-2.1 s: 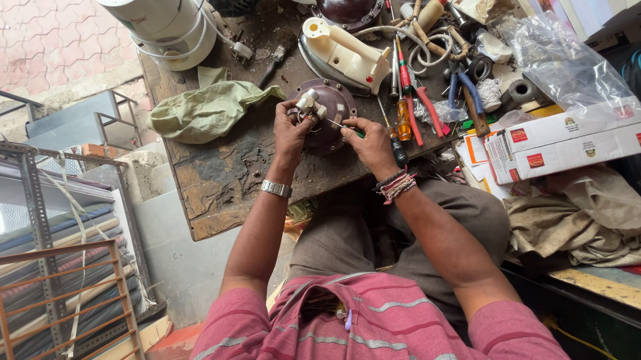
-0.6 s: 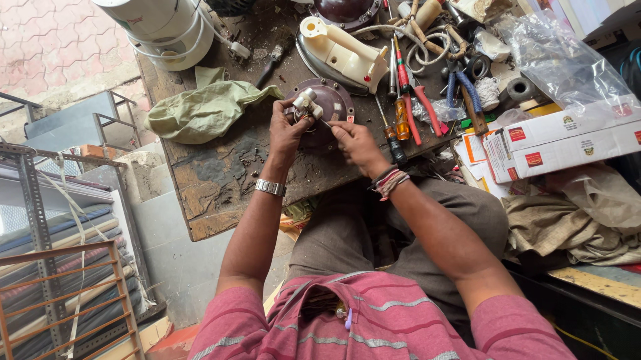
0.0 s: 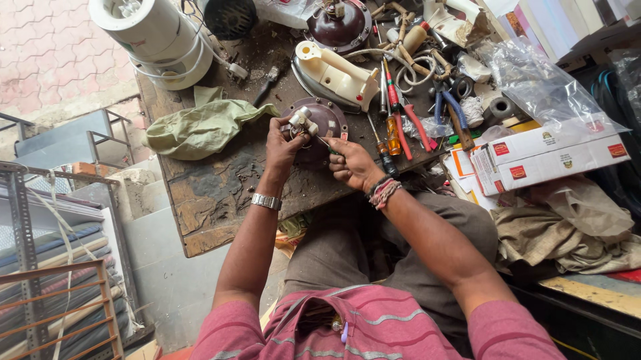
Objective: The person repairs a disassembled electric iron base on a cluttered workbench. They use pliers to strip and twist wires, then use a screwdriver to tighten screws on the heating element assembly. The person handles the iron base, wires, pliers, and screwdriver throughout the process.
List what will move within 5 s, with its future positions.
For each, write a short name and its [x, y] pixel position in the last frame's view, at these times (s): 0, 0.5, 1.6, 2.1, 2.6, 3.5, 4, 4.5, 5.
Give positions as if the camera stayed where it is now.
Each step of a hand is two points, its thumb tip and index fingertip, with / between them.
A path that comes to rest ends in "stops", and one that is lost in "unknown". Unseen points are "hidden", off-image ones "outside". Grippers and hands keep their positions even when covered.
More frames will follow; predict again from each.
round maroon appliance base with white terminals: [316, 131] [314, 133] [316, 135] [334, 135] [344, 137] [331, 138] stops
small green-handled screwdriver: [330, 149] [327, 143] [360, 130] [367, 108] [366, 113] [351, 123] [345, 123] [345, 123] [339, 123]
left hand: [307, 136]/[294, 121] [306, 136]/[293, 120] [320, 127]/[305, 123] [326, 115]/[321, 112] [340, 106]/[341, 109] [325, 101]/[334, 108] stops
right hand: [329, 142]/[320, 138] [325, 142]/[330, 136] [363, 140]/[361, 121] [371, 114]/[372, 108] [367, 113]/[369, 107] [351, 123]/[355, 118] [344, 125]/[347, 118] [342, 126]/[343, 118] [340, 125]/[341, 115]

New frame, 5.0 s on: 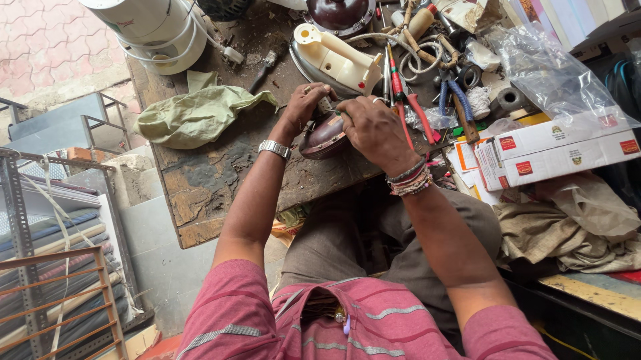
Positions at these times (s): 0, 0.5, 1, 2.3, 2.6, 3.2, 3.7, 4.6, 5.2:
small green-handled screwdriver: [342, 114] [342, 105] hidden [359, 105] [353, 110] [346, 109] hidden hidden [335, 108]
right hand: [342, 117]/[344, 106] [342, 110]/[337, 109] [345, 106]/[351, 97] [351, 108]/[359, 102] [344, 112]/[350, 105] [341, 115]/[346, 105] [336, 113]/[343, 110] [337, 108]/[332, 88] [329, 113]/[333, 83]

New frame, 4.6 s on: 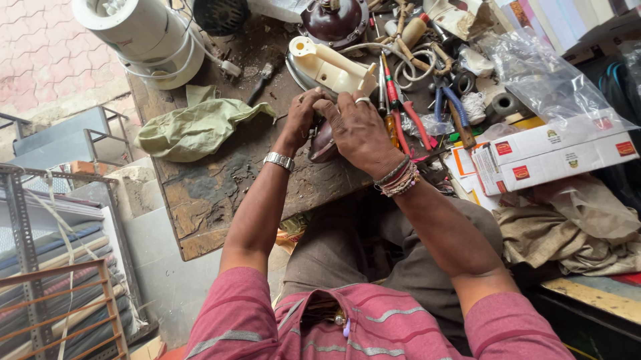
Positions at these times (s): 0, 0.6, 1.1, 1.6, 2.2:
small green-handled screwdriver: hidden [329, 113] [367, 98] [400, 84] [400, 84]
pen with lilac clip: [347, 328] [347, 328] [347, 328] [347, 328] [340, 307]
right hand: [331, 113]/[325, 94] [323, 118]/[326, 89] [381, 91]/[389, 84] [358, 338]/[319, 326] [361, 317]/[336, 308]

